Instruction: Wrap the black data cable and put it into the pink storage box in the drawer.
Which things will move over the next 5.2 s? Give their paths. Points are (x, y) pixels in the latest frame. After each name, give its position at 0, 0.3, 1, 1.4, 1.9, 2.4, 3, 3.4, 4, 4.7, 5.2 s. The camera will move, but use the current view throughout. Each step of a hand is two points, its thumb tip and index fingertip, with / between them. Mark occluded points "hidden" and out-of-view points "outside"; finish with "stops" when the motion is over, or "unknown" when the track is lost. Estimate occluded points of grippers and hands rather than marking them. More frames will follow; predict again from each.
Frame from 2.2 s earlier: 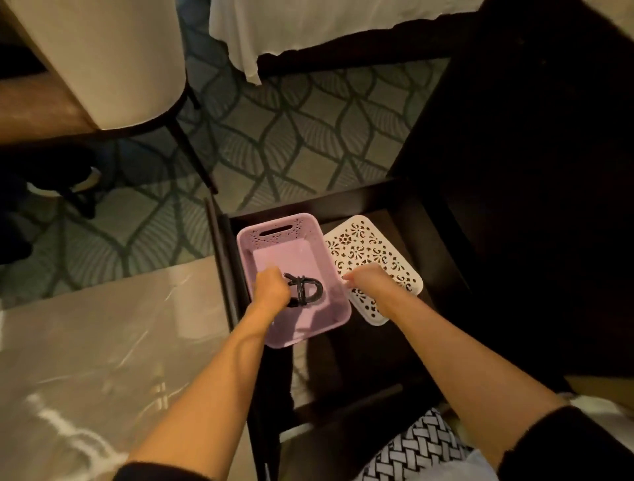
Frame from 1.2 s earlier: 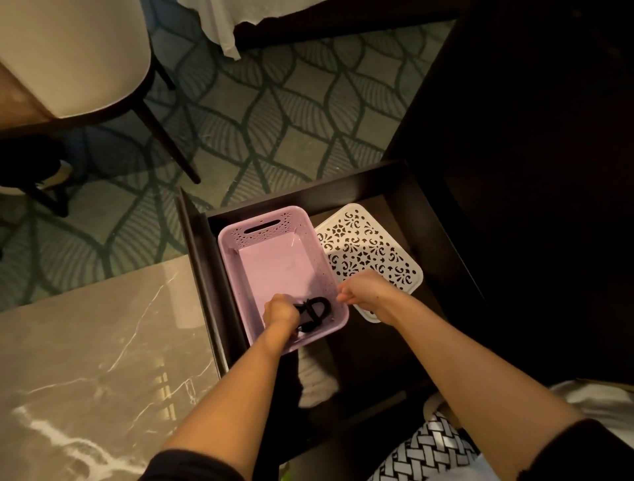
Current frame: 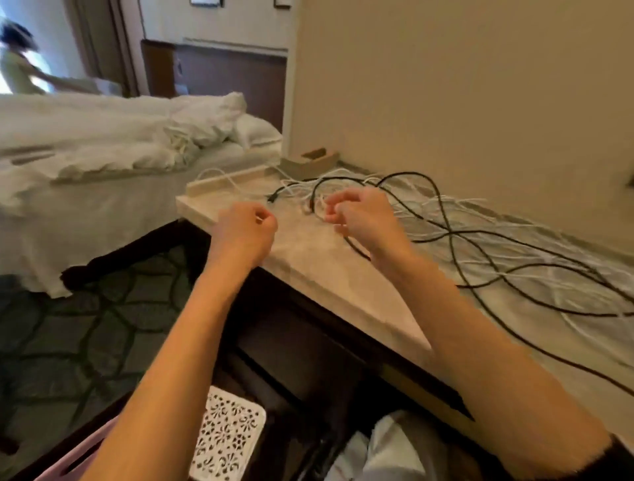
black data cable: (485, 234) (485, 234) outside outside outside outside outside outside outside outside outside
left hand: (271, 216)/(278, 220) (466, 232)/(457, 244) outside outside outside outside outside outside outside outside outside
right hand: (338, 215)/(322, 207) (518, 230)/(509, 224) outside outside outside outside outside outside outside outside outside

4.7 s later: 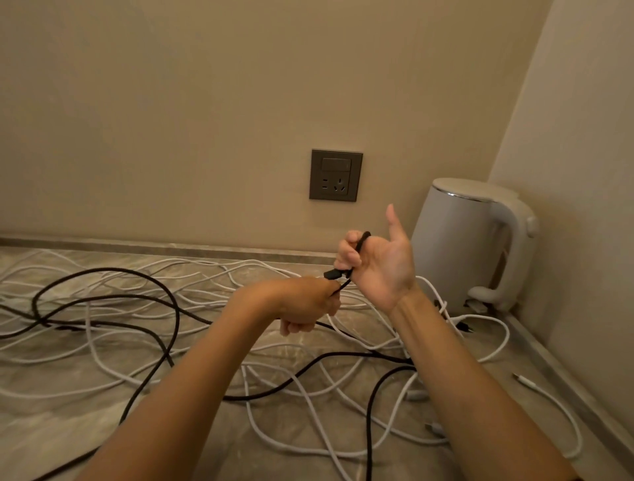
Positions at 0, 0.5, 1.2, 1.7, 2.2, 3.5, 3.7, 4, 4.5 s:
black data cable: (349, 266) (351, 269) (339, 257) (346, 263) (376, 260) (346, 256) (348, 254) (350, 250) (336, 255)
left hand: (333, 300)/(332, 307) (326, 253)/(317, 262) (324, 229)/(317, 246) (337, 261)/(331, 286) (351, 301)/(347, 318) (335, 237)/(346, 259) (335, 238)/(347, 258) (329, 245)/(342, 266) (314, 227)/(319, 264)
right hand: (390, 204)/(356, 238) (361, 214)/(335, 264) (350, 213)/(358, 271) (375, 209)/(379, 253) (397, 205)/(373, 245) (375, 204)/(372, 261) (384, 204)/(383, 263) (395, 210)/(376, 272) (363, 222)/(348, 250)

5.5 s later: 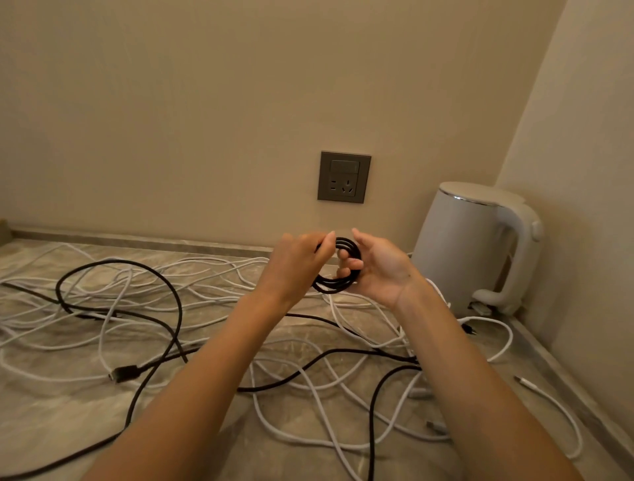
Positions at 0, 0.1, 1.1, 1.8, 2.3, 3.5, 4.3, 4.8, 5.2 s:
black data cable: (337, 265) (337, 265) (339, 247) (329, 257) (334, 260) (353, 230) (362, 227) stops
left hand: (332, 231)/(322, 259) (335, 232)/(323, 257) (328, 247)/(314, 228) (319, 241)/(319, 260) (321, 234)/(323, 254) (332, 232)/(347, 236) (342, 260)/(342, 209) (340, 245)/(354, 231) (339, 243)/(354, 231)
right hand: (347, 232)/(339, 251) (349, 236)/(345, 252) (360, 231)/(355, 235) (349, 236)/(329, 247) (345, 232)/(348, 245) (384, 215)/(373, 230) (393, 221)/(391, 231) (390, 212)/(392, 227) (393, 208)/(393, 224)

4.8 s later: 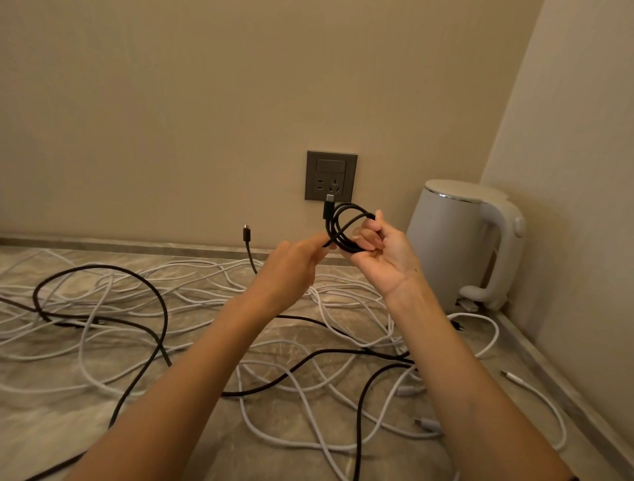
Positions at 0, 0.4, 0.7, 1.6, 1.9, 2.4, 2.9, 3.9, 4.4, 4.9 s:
black data cable: (347, 226) (349, 222) (345, 233) (315, 269) (339, 245) (341, 226) (336, 223) (303, 282) (320, 255) (325, 249)
left hand: (327, 245)/(341, 230) (326, 242)/(341, 230) (326, 251)/(329, 245) (309, 225)/(305, 241) (324, 225)/(325, 240) (322, 237)/(327, 255) (324, 244)/(333, 255) (289, 239)/(289, 243) (308, 230)/(316, 238) (322, 240)/(319, 239)
right hand: (376, 211)/(377, 226) (379, 206)/(379, 223) (364, 212)/(371, 225) (317, 246)/(311, 256) (339, 229)/(330, 231) (358, 215)/(365, 225) (356, 213)/(359, 224) (304, 265)/(305, 273) (320, 238)/(309, 248) (325, 232)/(315, 235)

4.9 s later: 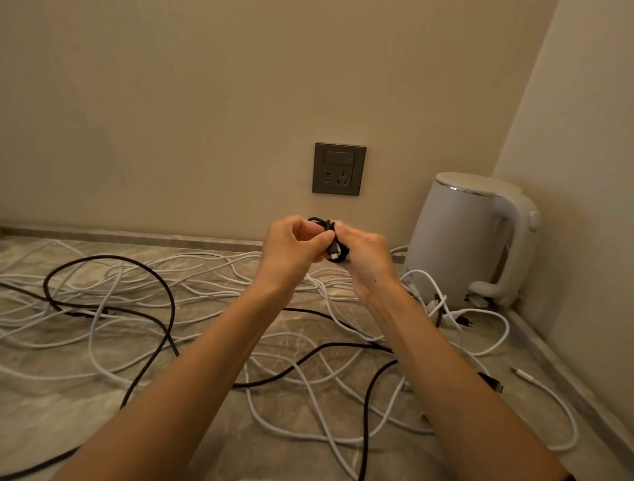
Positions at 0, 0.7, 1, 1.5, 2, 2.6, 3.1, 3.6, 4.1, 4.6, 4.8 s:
black data cable: (333, 242) (324, 256) (322, 260) (327, 245) (312, 238) (308, 247) (313, 255) (320, 256) (329, 256) (330, 254) (335, 252)
left hand: (330, 233)/(326, 232) (327, 252)/(316, 258) (319, 250)/(313, 247) (321, 230)/(316, 224) (304, 227)/(303, 223) (303, 238)/(306, 233) (302, 241)/(308, 238) (305, 247)/(308, 242) (307, 263)/(329, 260) (326, 250)/(322, 241) (322, 241)/(320, 240)
right hand: (333, 225)/(322, 228) (324, 230)/(319, 250) (320, 234)/(316, 238) (326, 218)/(316, 233) (311, 233)/(300, 228) (317, 242)/(299, 231) (321, 250)/(299, 243) (328, 252)/(302, 241) (341, 249)/(311, 241) (338, 247)/(311, 242) (343, 243)/(316, 239)

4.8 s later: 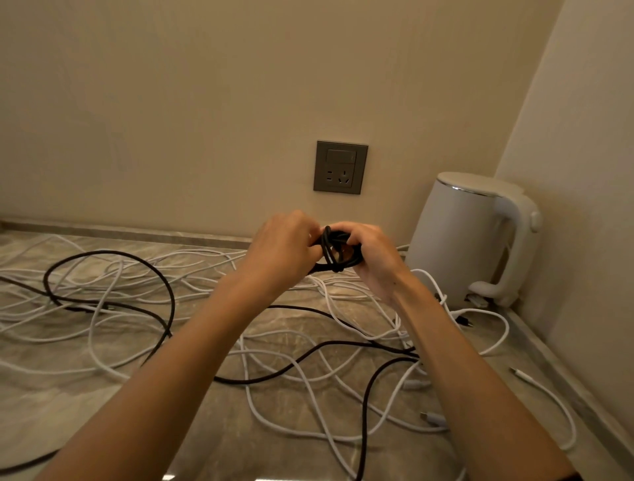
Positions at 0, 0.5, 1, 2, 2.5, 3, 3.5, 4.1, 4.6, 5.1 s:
black data cable: (336, 250) (329, 245) (319, 232) (328, 231) (324, 233) (313, 247) (305, 232) (317, 249) (317, 251) (315, 255)
left hand: (323, 239)/(321, 237) (320, 254)/(317, 251) (317, 241)/(306, 240) (309, 231)/(302, 241) (310, 239)/(311, 260) (306, 232)/(305, 238) (289, 227)/(290, 228) (301, 248)/(303, 253) (299, 248)/(302, 254) (294, 245)/(298, 254)
right hand: (344, 241)/(317, 237) (334, 224)/(326, 227) (321, 226)/(314, 205) (335, 220)/(325, 203) (330, 222)/(317, 203) (314, 240)/(319, 189) (315, 228)/(302, 232) (300, 243)/(300, 241) (309, 231)/(315, 229) (326, 221)/(315, 238)

